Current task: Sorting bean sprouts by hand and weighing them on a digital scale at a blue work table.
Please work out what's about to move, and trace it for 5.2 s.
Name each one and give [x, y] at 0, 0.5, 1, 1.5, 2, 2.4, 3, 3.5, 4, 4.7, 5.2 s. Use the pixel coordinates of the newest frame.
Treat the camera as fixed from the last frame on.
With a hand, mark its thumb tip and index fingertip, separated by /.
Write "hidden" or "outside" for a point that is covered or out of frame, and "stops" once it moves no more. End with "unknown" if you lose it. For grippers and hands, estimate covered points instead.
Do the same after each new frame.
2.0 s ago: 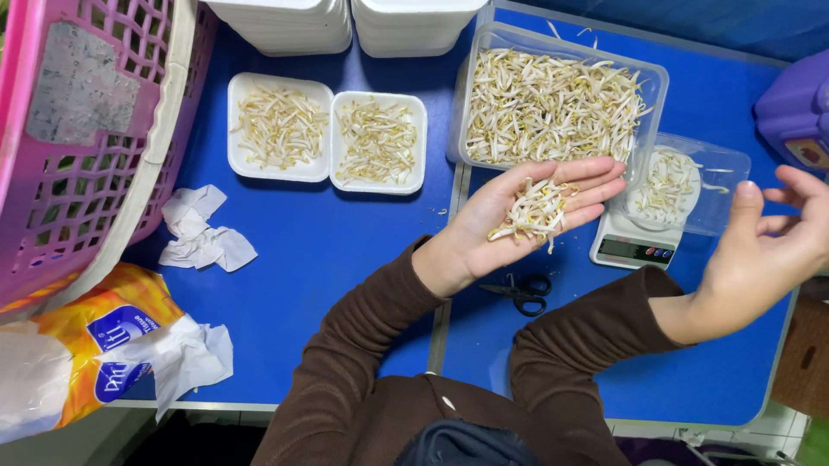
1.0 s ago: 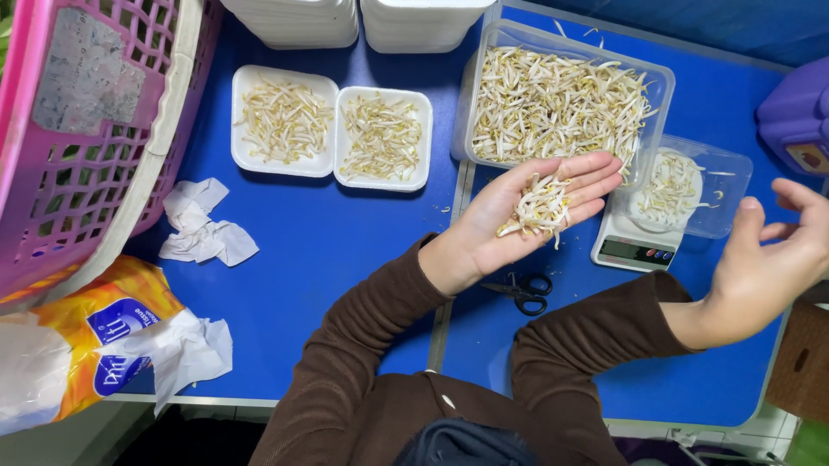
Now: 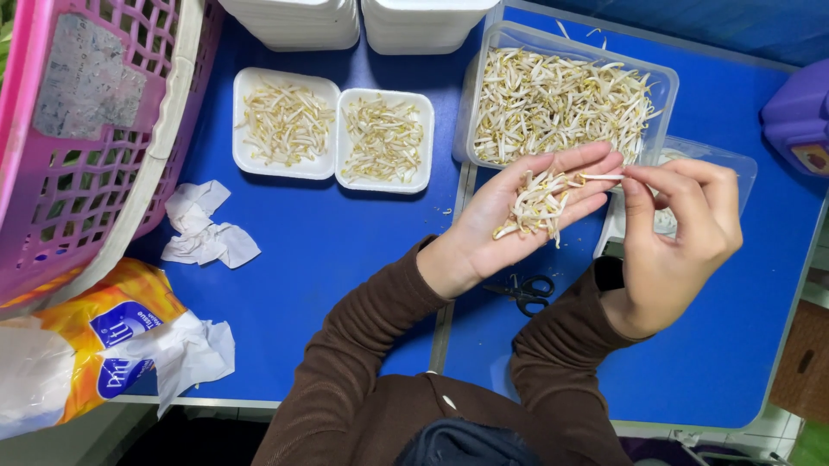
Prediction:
single bean sprout: [602, 177] [623, 169] [637, 165] [672, 190] [730, 190] hidden hidden hidden hidden hidden hidden
single bean sprout: hidden hidden hidden hidden hidden hidden hidden hidden hidden [580, 195] [604, 177]
left hand: [557, 154]/[606, 147] [563, 170]/[616, 165] [570, 176]/[615, 173] [573, 179]/[625, 176] [560, 163]/[614, 158] [562, 165]/[609, 155] [568, 167]/[613, 156] [561, 162]/[609, 150] [562, 164]/[611, 152] [561, 164]/[608, 155] [557, 162]/[599, 164]
right hand: [631, 167]/[633, 167] [639, 156]/[638, 159] [655, 153]/[654, 165] [653, 190]/[671, 158] [767, 191]/[768, 182] [607, 179]/[613, 169] [581, 184]/[586, 181] [649, 183]/[645, 195] [651, 172]/[660, 162] [593, 177]/[593, 187] [603, 172]/[615, 168]

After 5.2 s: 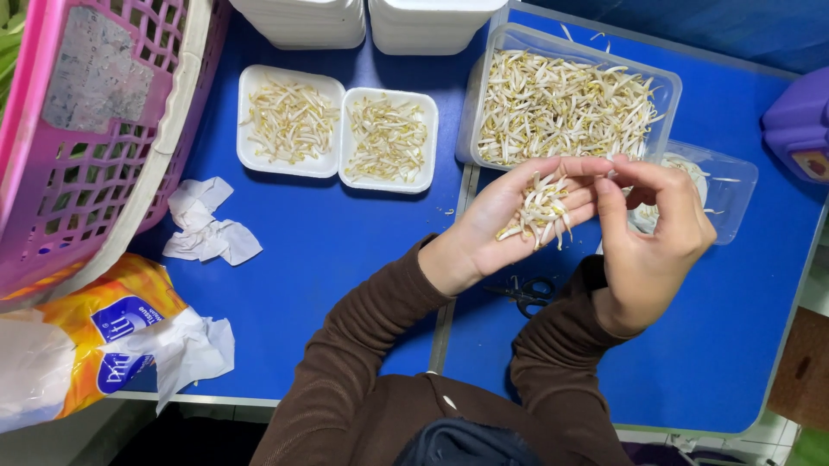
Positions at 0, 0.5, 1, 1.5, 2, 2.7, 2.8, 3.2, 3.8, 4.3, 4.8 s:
single bean sprout: hidden hidden hidden hidden hidden hidden hidden hidden [594, 176] [620, 157] [625, 161]
left hand: [562, 160]/[604, 163] [577, 170]/[630, 184] [578, 170]/[628, 184] [567, 163]/[625, 177] [572, 170]/[621, 166] [559, 154]/[611, 147] [560, 155]/[611, 147] [565, 156]/[609, 147] [558, 154]/[602, 149] [558, 152]/[610, 154] [562, 153]/[613, 155]
right hand: [608, 171]/[620, 166] [650, 173]/[631, 148] [639, 159]/[632, 162] [640, 180]/[644, 190] [613, 174]/[624, 184] [638, 181]/[650, 165] [608, 186]/[616, 176] [562, 191]/[558, 181] [614, 164]/[621, 171] [633, 145]/[634, 147] [646, 147]/[644, 153]

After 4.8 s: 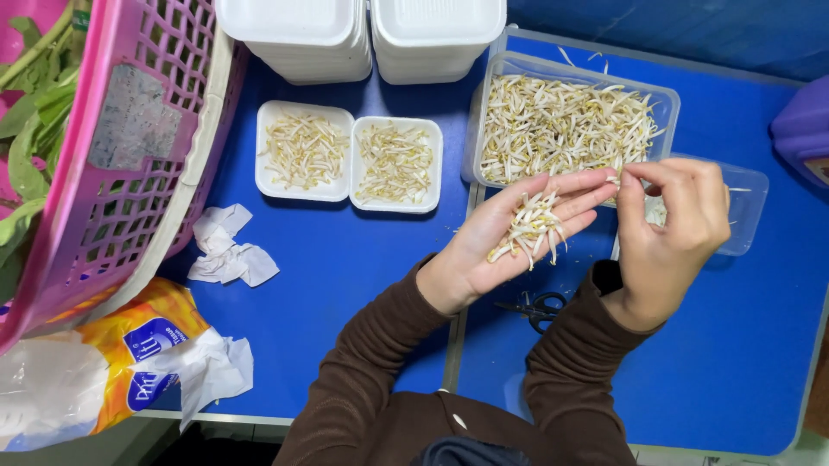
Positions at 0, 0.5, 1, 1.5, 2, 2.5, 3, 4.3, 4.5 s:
handful of bean sprouts: [531, 227] [509, 242] [496, 253] [479, 248] [476, 244] [478, 245] [477, 243] stops
left hand: [551, 175]/[604, 174] [525, 206]/[566, 212] [512, 218]/[548, 221] [489, 216]/[522, 215] [478, 210]/[508, 199] [481, 213]/[511, 204] [476, 210]/[509, 198] stops
right hand: [633, 166]/[630, 172] [579, 222]/[587, 198] [747, 221]/[751, 223] [522, 257]/[523, 250] [499, 260]/[504, 255] [503, 256]/[502, 258] [518, 262]/[516, 261] [507, 265]/[509, 259] [490, 261]/[495, 263]

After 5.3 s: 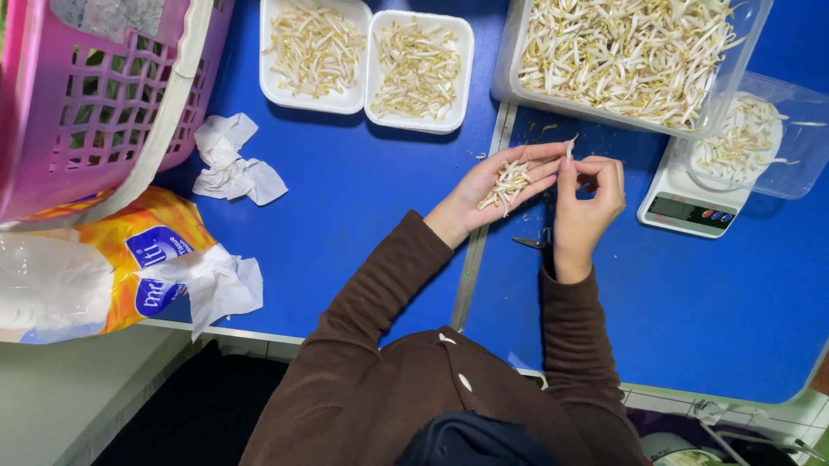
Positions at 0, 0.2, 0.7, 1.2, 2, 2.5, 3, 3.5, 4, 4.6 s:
single bean sprout: [570, 149] [566, 153] [571, 179] [580, 161] hidden hidden hidden hidden hidden hidden
left hand: [523, 146]/[563, 145] [524, 147]/[562, 148] [529, 157]/[568, 167] [526, 154]/[562, 164] [532, 166]/[564, 184] [534, 162]/[565, 183] [525, 149]/[562, 157] [519, 138]/[556, 144] [510, 138]/[541, 150] [507, 134]/[542, 156]
right hand: [571, 154]/[573, 168] [564, 157]/[574, 163] [585, 147]/[576, 147] [593, 153]/[591, 155] [595, 157]/[594, 162] [575, 176]/[572, 166] outside [690, 147]/[693, 143] [524, 162]/[519, 152] [531, 156]/[534, 156]

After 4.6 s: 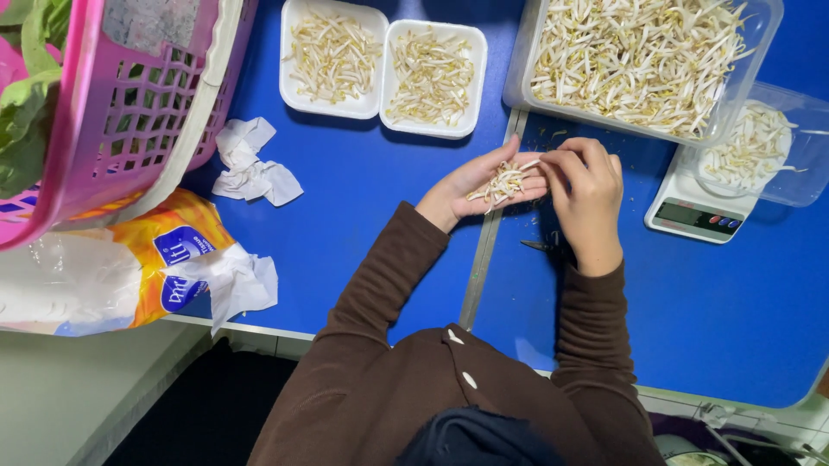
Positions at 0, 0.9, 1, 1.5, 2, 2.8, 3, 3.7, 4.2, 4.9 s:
handful of bean sprouts: [504, 183] [502, 188] [503, 189] [512, 197] [507, 187] [505, 185] stops
left hand: [520, 137]/[554, 159] [529, 164]/[542, 165] [532, 164]/[549, 165] [539, 174]/[557, 177] [529, 151]/[568, 161] [521, 138]/[554, 145] [522, 142]/[554, 152] [519, 139]/[561, 147] stops
right hand: [544, 159]/[546, 160] [550, 155]/[551, 157] [562, 159]/[564, 160] [555, 171]/[557, 164] unknown

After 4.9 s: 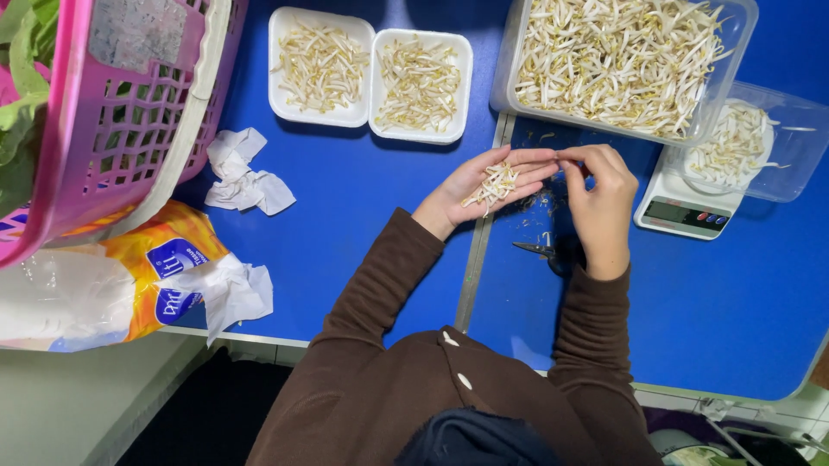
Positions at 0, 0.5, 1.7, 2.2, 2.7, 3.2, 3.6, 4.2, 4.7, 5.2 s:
single bean sprout: hidden hidden hidden hidden [547, 169] [551, 162] [556, 159] [551, 156] [594, 153] [642, 149]
right hand: [566, 158]/[559, 155] [567, 163]/[568, 159] [523, 180]/[519, 171] [526, 185]/[535, 184] [561, 164]/[571, 172] [565, 164]/[572, 172] [559, 165]/[568, 167] [560, 161]/[559, 161] [579, 176]/[576, 177] [659, 160]/[655, 171]

